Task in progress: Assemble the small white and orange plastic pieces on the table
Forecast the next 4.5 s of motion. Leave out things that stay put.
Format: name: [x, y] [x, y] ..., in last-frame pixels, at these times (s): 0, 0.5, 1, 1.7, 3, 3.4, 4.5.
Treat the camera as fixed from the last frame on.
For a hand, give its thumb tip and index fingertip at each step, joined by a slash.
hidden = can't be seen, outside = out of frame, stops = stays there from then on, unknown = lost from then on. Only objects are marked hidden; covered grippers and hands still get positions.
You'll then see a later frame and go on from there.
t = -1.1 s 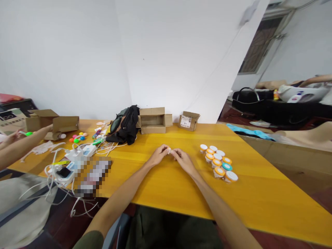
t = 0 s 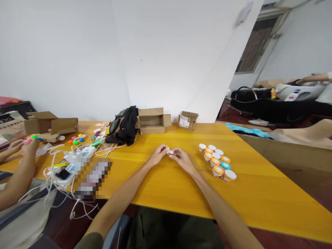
small clear plastic cup: [176, 152] [177, 150] [167, 146] [154, 141] stops
round white plastic cap: [170, 151] [158, 144] [155, 146] [169, 148] [170, 153] [170, 153] [174, 152]
left hand: [169, 149]/[168, 151] [157, 140]/[158, 145] [154, 140]/[157, 147] [168, 149]/[165, 147] [168, 154]/[171, 157] [168, 154]/[172, 159] [167, 151]/[167, 149]
right hand: [169, 156]/[171, 153] [172, 149]/[173, 150] unknown

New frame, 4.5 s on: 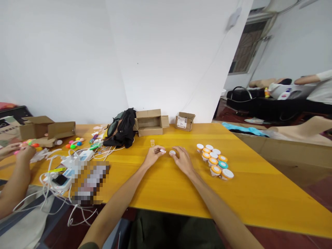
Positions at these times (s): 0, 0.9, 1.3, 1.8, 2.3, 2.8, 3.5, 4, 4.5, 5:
small white plastic piece: [162, 151] [166, 151] [166, 152] [165, 152] [156, 152] [159, 153] [164, 154] [164, 154] [165, 154] [155, 150]
left hand: [166, 152]/[165, 151] [169, 154]/[167, 151] [169, 155]/[167, 151] [167, 154]/[166, 150] [157, 153]/[159, 153] [167, 152]/[167, 153] [169, 158]/[165, 155] [169, 158]/[165, 155] [168, 157]/[166, 154] [157, 150]/[157, 152]
right hand: [169, 153]/[169, 151] [167, 151]/[168, 158] [167, 151]/[168, 159] [169, 149]/[168, 158] [169, 150]/[169, 154] [167, 152]/[164, 155] [167, 153]/[166, 159] stops

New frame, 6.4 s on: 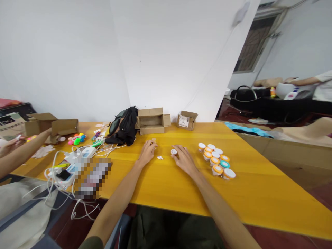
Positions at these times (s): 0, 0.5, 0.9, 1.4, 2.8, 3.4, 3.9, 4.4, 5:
round white plastic cap: [174, 152] [171, 153] [167, 152] [167, 153] [169, 152] [170, 153] hidden hidden hidden
orange plastic disc: hidden hidden [165, 152] [165, 153] [158, 154] [153, 153] [152, 152] [153, 155] [156, 156]
small white plastic piece: [160, 158] [160, 158] [160, 158] [160, 158] [160, 158] [160, 158] [158, 160] [158, 151] [157, 151]
left hand: [153, 149]/[158, 147] [163, 153]/[167, 150] [167, 156]/[168, 152] [168, 156]/[168, 152] [160, 157]/[158, 154] [154, 156]/[154, 154] [152, 154]/[152, 151] [153, 158]/[154, 153] [156, 160]/[158, 155]
right hand: [173, 154]/[168, 148] [168, 154]/[167, 151] [164, 155]/[166, 153] [165, 154]/[165, 151] [168, 153]/[166, 150] [170, 154]/[167, 151] [158, 161]/[156, 159] [158, 151]/[158, 151] [169, 153]/[166, 152]

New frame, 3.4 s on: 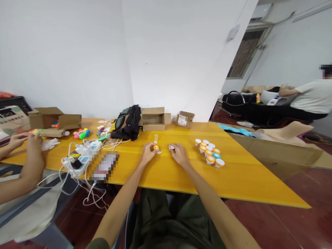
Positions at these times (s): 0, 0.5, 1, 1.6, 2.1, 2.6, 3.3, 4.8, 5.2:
small white plastic piece: [159, 153] [160, 153] [160, 146] [160, 146] hidden hidden hidden hidden hidden
left hand: [156, 150]/[156, 148] [154, 148]/[155, 145] [156, 151]/[156, 148] [159, 153]/[161, 149] [161, 155]/[161, 149] [162, 155]/[162, 151] [161, 154]/[161, 149] stops
right hand: [171, 148]/[167, 146] [160, 154]/[158, 153] [160, 146]/[159, 147] [169, 147]/[166, 147] [161, 152]/[158, 153] [162, 152]/[160, 154] [166, 146]/[164, 148] [159, 150]/[158, 151] [164, 150]/[165, 151]

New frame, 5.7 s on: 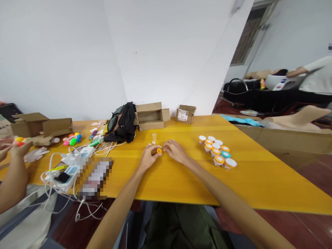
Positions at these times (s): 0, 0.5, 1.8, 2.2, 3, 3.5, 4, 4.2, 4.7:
left hand: [160, 154]/[161, 149] [163, 156]/[162, 150] [152, 149]/[155, 145] [153, 151]/[160, 150] [151, 149]/[156, 146] [156, 149]/[157, 145] [153, 149]/[155, 145] stops
right hand: [164, 149]/[162, 150] [161, 148]/[158, 150] [172, 149]/[168, 150] [168, 150]/[162, 150] [161, 148]/[159, 149] [168, 148]/[164, 146] [171, 146]/[168, 147] [166, 145]/[160, 143] [161, 146]/[154, 145]

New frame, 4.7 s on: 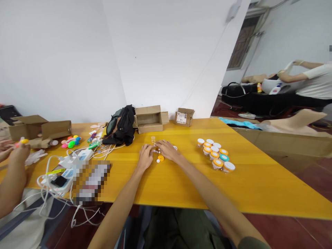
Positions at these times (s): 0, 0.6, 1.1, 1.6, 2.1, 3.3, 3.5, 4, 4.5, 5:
round white plastic cap: [175, 148] [173, 149] [171, 149] [171, 149] [167, 149] [163, 149] [163, 149] hidden hidden hidden
left hand: [152, 151]/[156, 149] [153, 152]/[156, 150] [159, 161]/[159, 161] [156, 156]/[158, 156] [156, 157]/[159, 158] [155, 152]/[156, 145] [163, 156]/[164, 145] [168, 152]/[171, 143] [161, 145]/[164, 143] [155, 142]/[158, 140]
right hand: [160, 149]/[153, 148] [172, 150]/[167, 149] [172, 151]/[167, 148] [171, 151]/[167, 151] [167, 151]/[165, 153] [165, 156]/[164, 148] [168, 158]/[169, 149] stops

